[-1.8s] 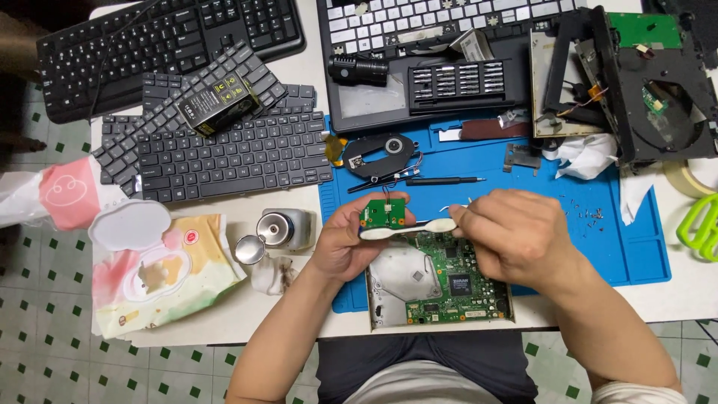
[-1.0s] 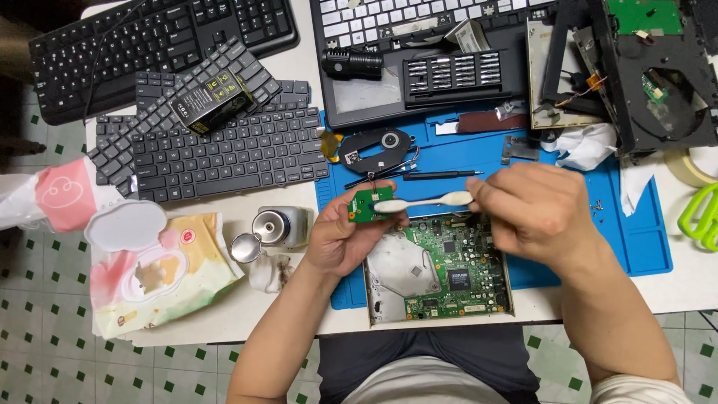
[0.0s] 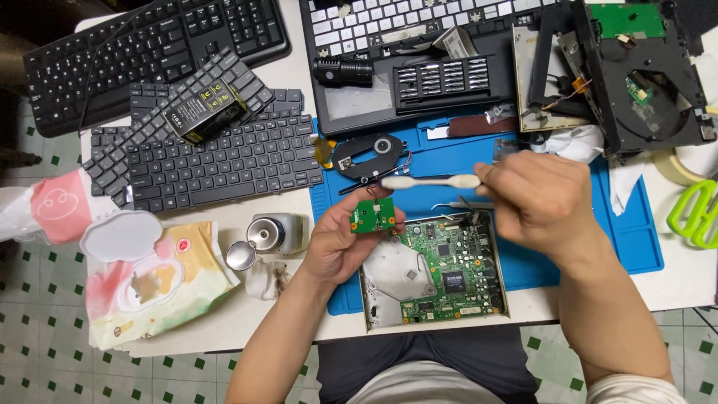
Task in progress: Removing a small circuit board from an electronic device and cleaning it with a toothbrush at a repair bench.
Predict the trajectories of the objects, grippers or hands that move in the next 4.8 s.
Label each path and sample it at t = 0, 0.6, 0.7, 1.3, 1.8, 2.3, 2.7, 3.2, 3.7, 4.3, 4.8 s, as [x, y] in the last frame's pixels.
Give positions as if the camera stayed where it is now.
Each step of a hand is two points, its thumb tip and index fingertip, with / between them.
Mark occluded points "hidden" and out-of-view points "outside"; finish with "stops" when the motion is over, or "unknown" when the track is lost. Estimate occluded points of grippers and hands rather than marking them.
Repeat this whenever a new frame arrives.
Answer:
white toothbrush: [445, 181] [453, 169] [446, 179] [432, 206] [442, 197] [455, 187] [444, 203] [455, 189] [429, 206] [427, 219] [433, 204]
left hand: [352, 228]/[387, 192] [347, 223]/[376, 191] stops
right hand: [488, 171]/[481, 179] [477, 171]/[485, 180] [471, 177]/[480, 187] [460, 192]/[472, 204] [473, 189]/[479, 198] [487, 176]/[486, 188] [481, 189]/[479, 199] [485, 171]/[490, 183] [458, 202]/[471, 208] [453, 207]/[470, 220] [465, 194]/[475, 209]

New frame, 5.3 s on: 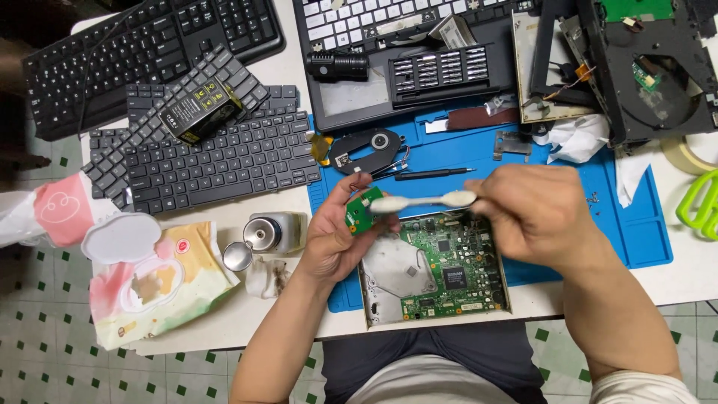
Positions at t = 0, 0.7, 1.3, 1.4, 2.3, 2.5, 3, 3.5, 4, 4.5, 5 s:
small green circuit board: [365, 211] [349, 199] [354, 203] [353, 207] [367, 212] [366, 210] [364, 208] [352, 199] [360, 203] [359, 204] [353, 201]
white toothbrush: [439, 200] [416, 216] [421, 210] [427, 192] [422, 192] [422, 192] [419, 201] [412, 211] [408, 217] [422, 208] [418, 213]
left hand: [352, 231]/[368, 178] [345, 224]/[346, 177] [349, 226]/[349, 180] [352, 226]/[351, 182] [362, 232]/[367, 177] [361, 231]/[366, 176] [358, 230]/[365, 176] [346, 223]/[347, 172] [360, 235]/[352, 181] [356, 230]/[355, 179] [347, 229]/[347, 175]
right hand: [477, 196]/[477, 203] [456, 199]/[452, 206] [477, 194]/[455, 194] [469, 179]/[461, 179] [467, 187]/[461, 202] [474, 188]/[461, 196] [459, 192]/[458, 212] [452, 198]/[454, 211] [454, 202]/[449, 214] [461, 197]/[461, 205] [457, 197]/[459, 211]

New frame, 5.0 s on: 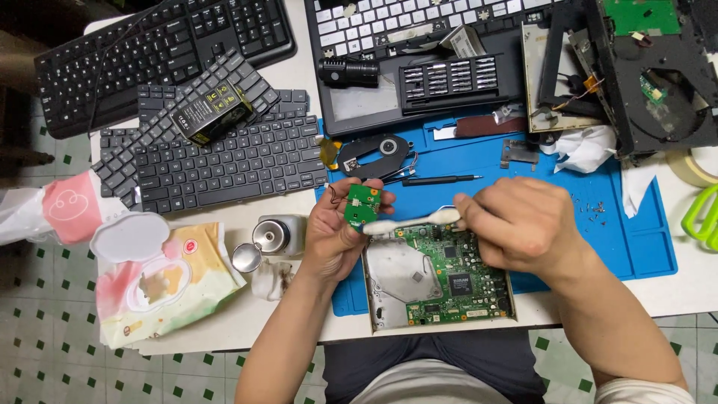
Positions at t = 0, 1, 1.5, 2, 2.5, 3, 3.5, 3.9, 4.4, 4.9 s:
small green circuit board: [362, 206] [362, 207] [362, 210] [370, 213] [385, 226] [387, 226] [380, 218] [385, 222] [384, 219] [383, 215]
white toothbrush: [427, 220] [450, 186] [431, 196] [434, 208] [457, 187] [455, 178] [450, 189] [452, 196] [458, 195] [456, 206]
left hand: [356, 234]/[357, 180] [357, 231]/[360, 183] [357, 234]/[356, 184] [361, 235]/[364, 188] [370, 244]/[388, 197] [375, 244]/[393, 199] [361, 235]/[389, 193] [365, 232]/[397, 198] [362, 234]/[394, 197] [362, 226]/[393, 198]
right hand: [467, 206]/[469, 219] [504, 177]/[486, 176] [467, 189]/[471, 200] [466, 195]/[472, 204] [483, 168]/[488, 175] [486, 165]/[492, 174] [473, 173]/[483, 183] [477, 178]/[487, 187] [497, 172]/[490, 180] [507, 178]/[489, 196]

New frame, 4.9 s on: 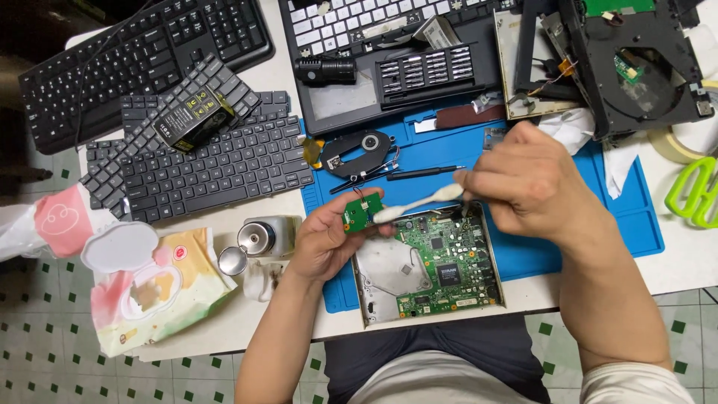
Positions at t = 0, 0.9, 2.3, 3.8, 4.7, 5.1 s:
small green circuit board: [363, 212] [361, 212] [368, 218] [341, 207] stops
white toothbrush: [433, 199] [436, 191] [418, 193] [416, 186] [402, 200] [417, 186]
left hand: [342, 224]/[374, 194] [340, 223]/[369, 194] [341, 220]/[381, 196] [331, 227]/[339, 179] [318, 204]/[353, 179] [321, 207]/[355, 182]
right hand: [480, 168]/[464, 187] [471, 171]/[465, 178] [445, 179]/[457, 192] [448, 179]/[457, 189] [426, 194]/[437, 196] [441, 176]/[454, 183]

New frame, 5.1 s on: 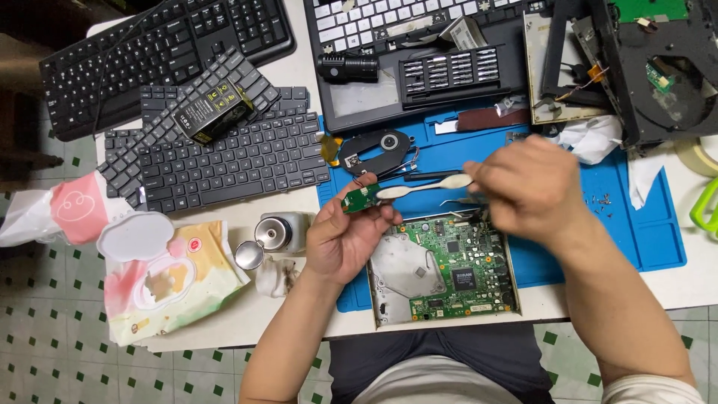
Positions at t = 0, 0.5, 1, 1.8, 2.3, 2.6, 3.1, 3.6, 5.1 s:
white toothbrush: [439, 185] [456, 164] [438, 181] [419, 192] [430, 193] [427, 214] [421, 197] [423, 192] [423, 203]
left hand: [339, 203]/[374, 179] [350, 205]/[362, 193] [360, 198]/[351, 198] [344, 190]/[370, 174] [341, 191]/[365, 173] [346, 194]/[373, 174] [354, 194]/[386, 177] [323, 184]/[381, 172] [336, 188]/[381, 172]
right hand: [465, 176]/[477, 184] [487, 165]/[489, 163] [466, 182]/[473, 182] [447, 185]/[449, 190] [463, 179]/[458, 185] [461, 192]/[458, 207] [455, 182]/[455, 191] [454, 181]/[452, 185] [459, 185]/[450, 194]

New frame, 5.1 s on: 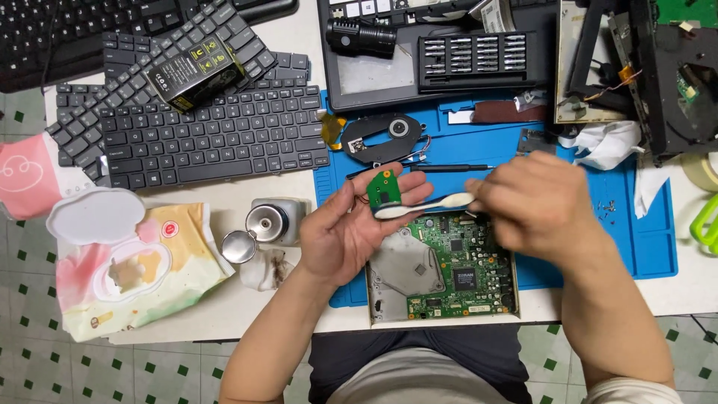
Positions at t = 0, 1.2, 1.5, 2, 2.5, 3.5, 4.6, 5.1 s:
small green circuit board: [384, 192] [385, 194] [385, 193] [386, 191] [388, 195] [389, 195] [387, 199] [426, 232]
white toothbrush: [440, 203] [459, 188] [438, 209] [434, 193] [439, 196] [435, 189] [478, 165] [461, 197]
left hand: [349, 182]/[399, 167] [354, 187]/[400, 170] [349, 184]/[399, 168] [352, 185]/[400, 170] [353, 188]/[402, 171] [352, 190]/[401, 171] [385, 210]/[387, 214] [429, 253]/[420, 214]
right hand: [482, 188]/[471, 196] [507, 175]/[496, 188] [469, 190]/[481, 206] [483, 181]/[467, 180] [473, 189]/[471, 189] [479, 178]/[471, 189] [509, 168]/[504, 161] [439, 233]/[436, 241]

